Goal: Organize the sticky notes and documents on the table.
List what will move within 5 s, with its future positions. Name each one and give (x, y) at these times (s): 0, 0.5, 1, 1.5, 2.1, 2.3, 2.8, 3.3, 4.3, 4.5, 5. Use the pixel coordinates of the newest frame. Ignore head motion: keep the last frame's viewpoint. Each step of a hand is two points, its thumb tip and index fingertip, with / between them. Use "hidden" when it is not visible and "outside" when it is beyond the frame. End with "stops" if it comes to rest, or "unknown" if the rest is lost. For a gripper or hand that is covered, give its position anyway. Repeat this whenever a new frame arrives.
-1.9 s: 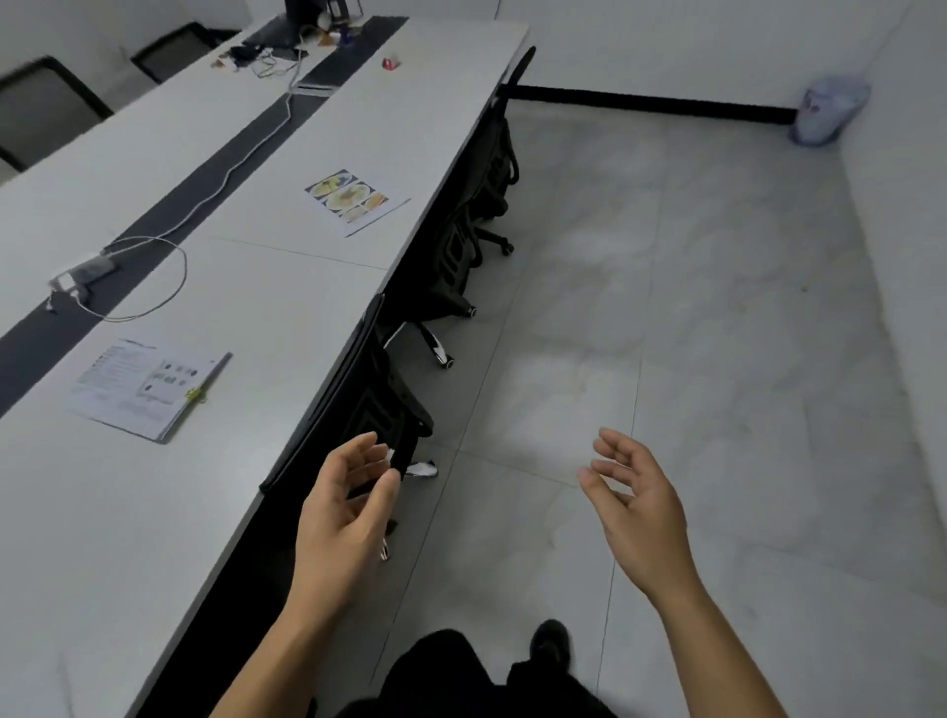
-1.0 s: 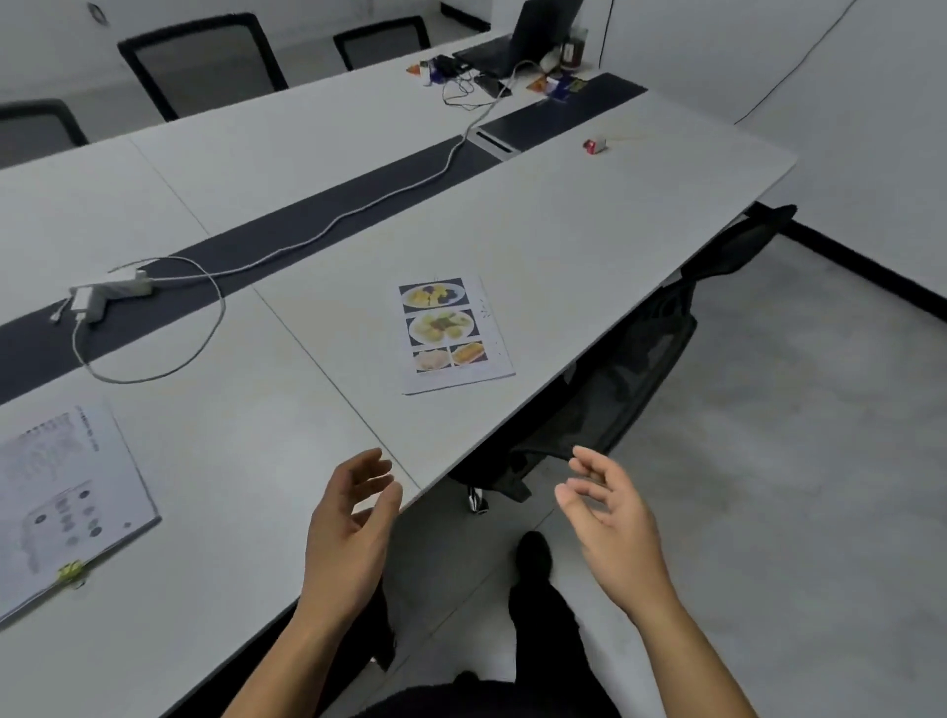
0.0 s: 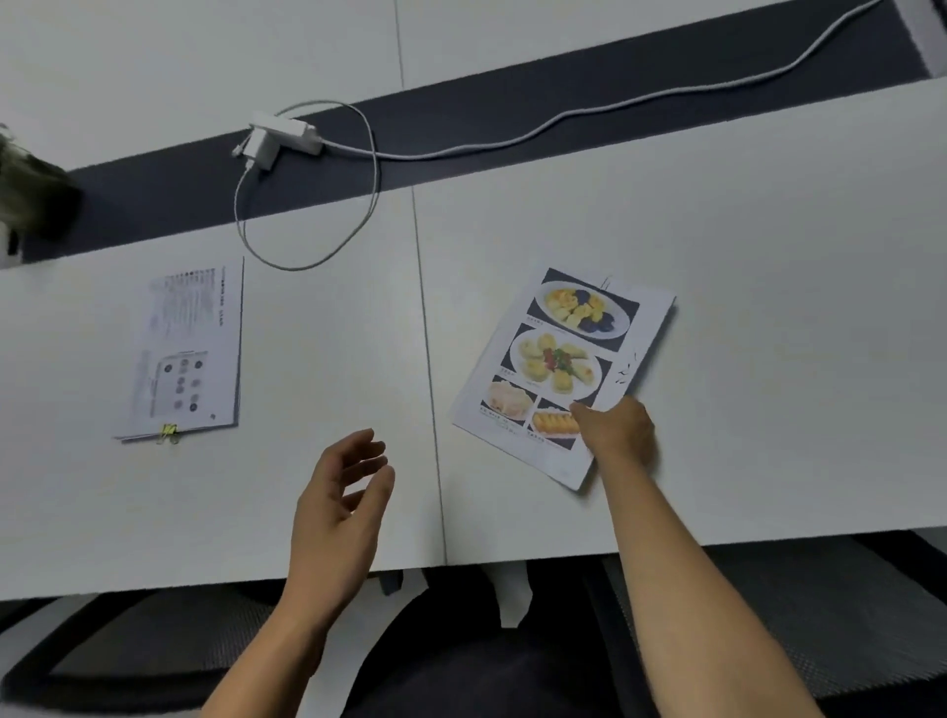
papers with food photos: (564, 373) (395, 392) (351, 448) (317, 449) (280, 414) (201, 447) outside outside outside outside outside
document with yellow binder clip: (185, 349) (185, 349) (193, 352) (171, 375) (95, 481) outside outside outside outside outside outside
left hand: (383, 471)/(374, 432) (180, 503)/(165, 469) (152, 419)/(170, 446) (103, 439)/(90, 436) outside outside outside outside outside outside outside
right hand: (571, 404)/(593, 413) (412, 420)/(436, 397) (368, 470)/(396, 459) (339, 471)/(358, 460) (295, 445)/(315, 417) (223, 472)/(245, 436) outside outside outside outside outside

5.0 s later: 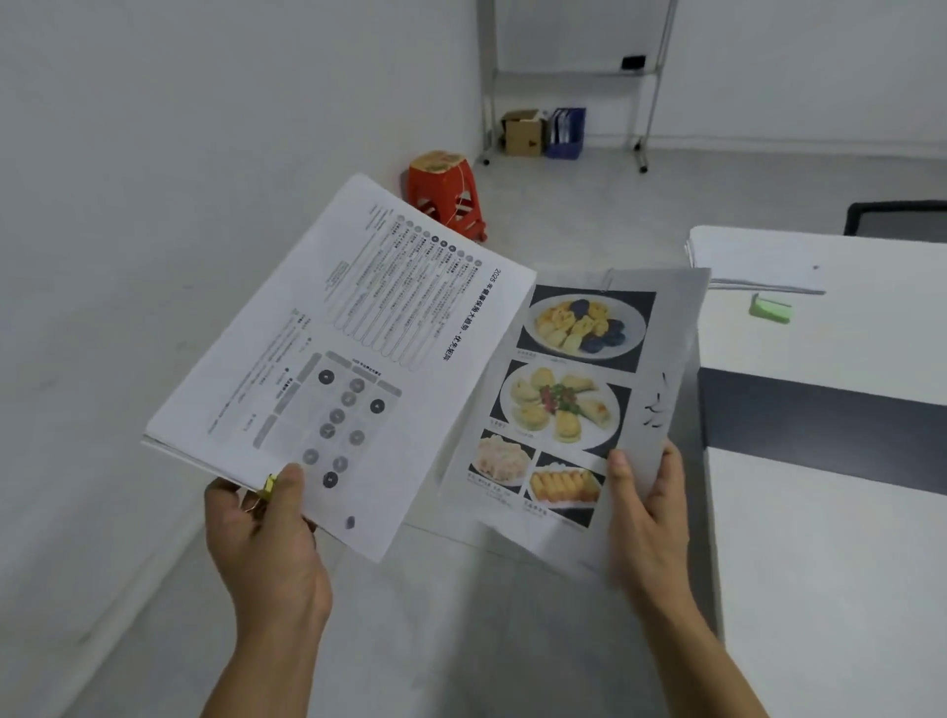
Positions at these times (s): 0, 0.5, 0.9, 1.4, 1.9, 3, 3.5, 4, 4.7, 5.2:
papers with food photos: (574, 413) (585, 254) (675, 235) (785, 183) (840, 251) (727, 269) (760, 251) (748, 264) (765, 262) (765, 262)
document with yellow binder clip: (349, 364) (467, 185) (610, 150) (743, 105) (818, 147) (750, 266) (745, 259) hidden hidden hidden
left hand: (292, 468)/(266, 450) (428, 231)/(417, 211) (565, 173)/(560, 155) (701, 112)/(703, 100) (834, 130)/(840, 125) (808, 258)/(839, 262) (725, 246)/(727, 245) (735, 228)/(729, 243) (786, 177)/(805, 180) (726, 224)/(748, 227)
right hand: (616, 455)/(628, 433) (600, 268)/(614, 255) (681, 242)/(692, 233) (787, 185)/(801, 181) (820, 229)/(833, 242) (712, 258)/(718, 265) (755, 249)/(766, 248) (728, 275)/(746, 294) (730, 201)/(739, 220) (594, 232)/(579, 255)

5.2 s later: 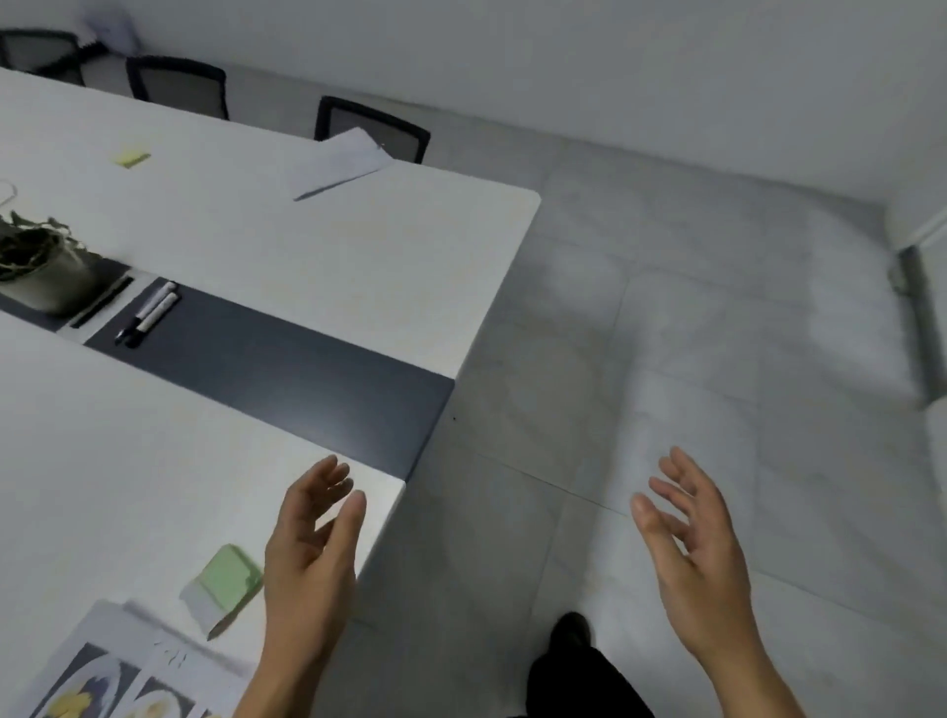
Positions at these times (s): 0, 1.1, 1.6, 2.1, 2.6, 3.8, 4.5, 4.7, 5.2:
yellow sticky note pad: (132, 157) (132, 157) (132, 157) (132, 157) (132, 157) (132, 157) (150, 150) (177, 124) (197, 84)
left hand: (358, 497)/(340, 459) (566, 62)/(551, 48) (514, 2)/outside outside outside (186, 11)/(172, 4) (177, 13)/(170, 8) (177, 1)/outside (291, 115)/(305, 125)
right hand: (640, 508)/(669, 450) (690, 82)/(706, 66) outside outside outside (128, 57)/(103, 66) (159, 136)/(146, 152) (175, 114)/(171, 130) (194, 78)/(195, 83)

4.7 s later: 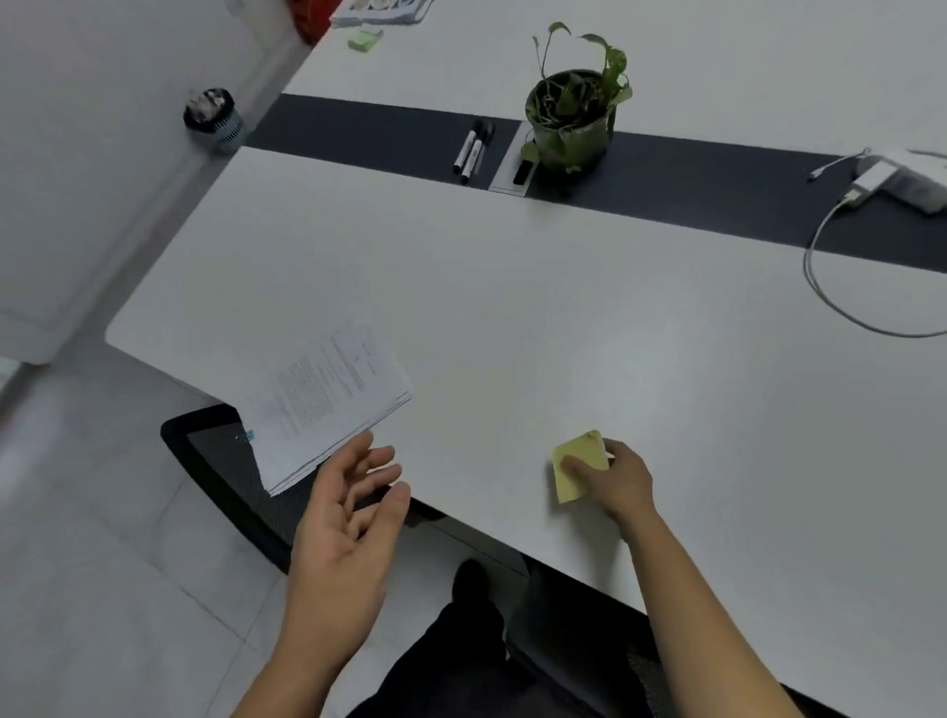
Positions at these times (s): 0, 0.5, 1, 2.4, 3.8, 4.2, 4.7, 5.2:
document with teal binder clip: (321, 400) (324, 401) (349, 416) (52, 528) outside outside outside outside
yellow sticky note pad: (580, 465) (474, 455) (354, 442) outside outside outside outside outside
left hand: (398, 489)/(378, 435) (311, 387)/(287, 353) (290, 419)/(241, 431) outside outside outside outside outside
right hand: (568, 458)/(587, 446) (467, 441)/(471, 439) (354, 428)/(354, 426) outside outside outside outside outside

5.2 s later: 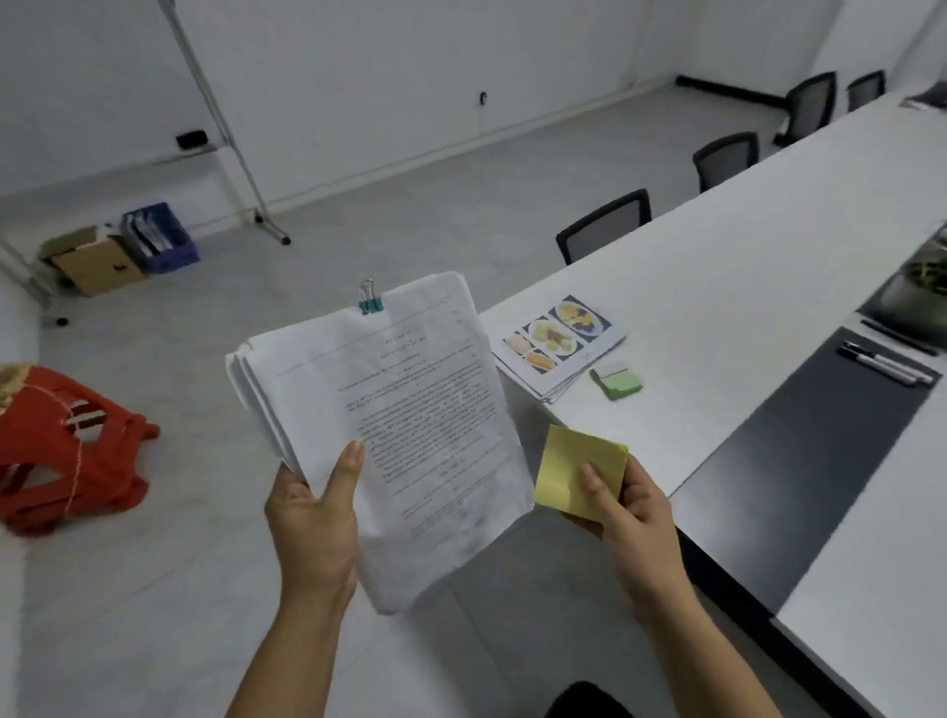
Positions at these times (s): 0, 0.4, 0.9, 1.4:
document with teal binder clip: (400, 429) (491, 317) (514, 251) (550, 277)
yellow sticky note pad: (582, 474) (624, 381) (619, 369) (606, 305)
left hand: (358, 445)/(336, 426) (466, 311)/(460, 301) (499, 240)/(495, 229) (553, 244)/(555, 246)
right hand: (585, 469)/(578, 452) (634, 394)/(632, 379) (627, 377)/(638, 386) (582, 304)/(580, 296)

